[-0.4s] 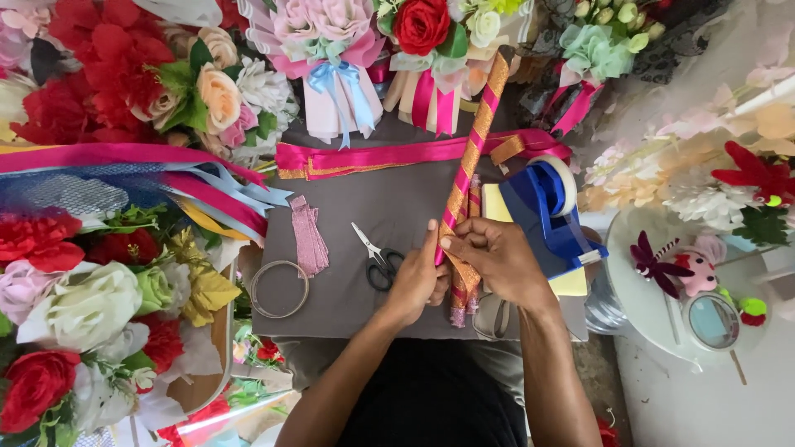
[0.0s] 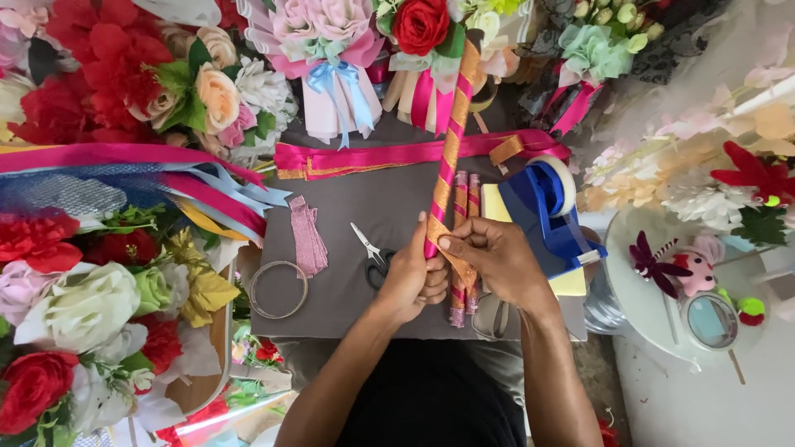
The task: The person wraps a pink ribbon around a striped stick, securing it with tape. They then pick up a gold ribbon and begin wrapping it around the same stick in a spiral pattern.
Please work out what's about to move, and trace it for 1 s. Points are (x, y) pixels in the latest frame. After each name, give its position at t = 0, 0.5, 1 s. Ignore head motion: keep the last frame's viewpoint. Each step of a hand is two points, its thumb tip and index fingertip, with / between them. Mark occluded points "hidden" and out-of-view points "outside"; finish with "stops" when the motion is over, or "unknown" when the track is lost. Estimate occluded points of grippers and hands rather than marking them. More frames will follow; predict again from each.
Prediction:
pink and gold striped stick: (452, 147) (468, 154) (482, 161)
left hand: (421, 210)/(424, 264) (431, 217)/(422, 272) (428, 228)/(427, 270)

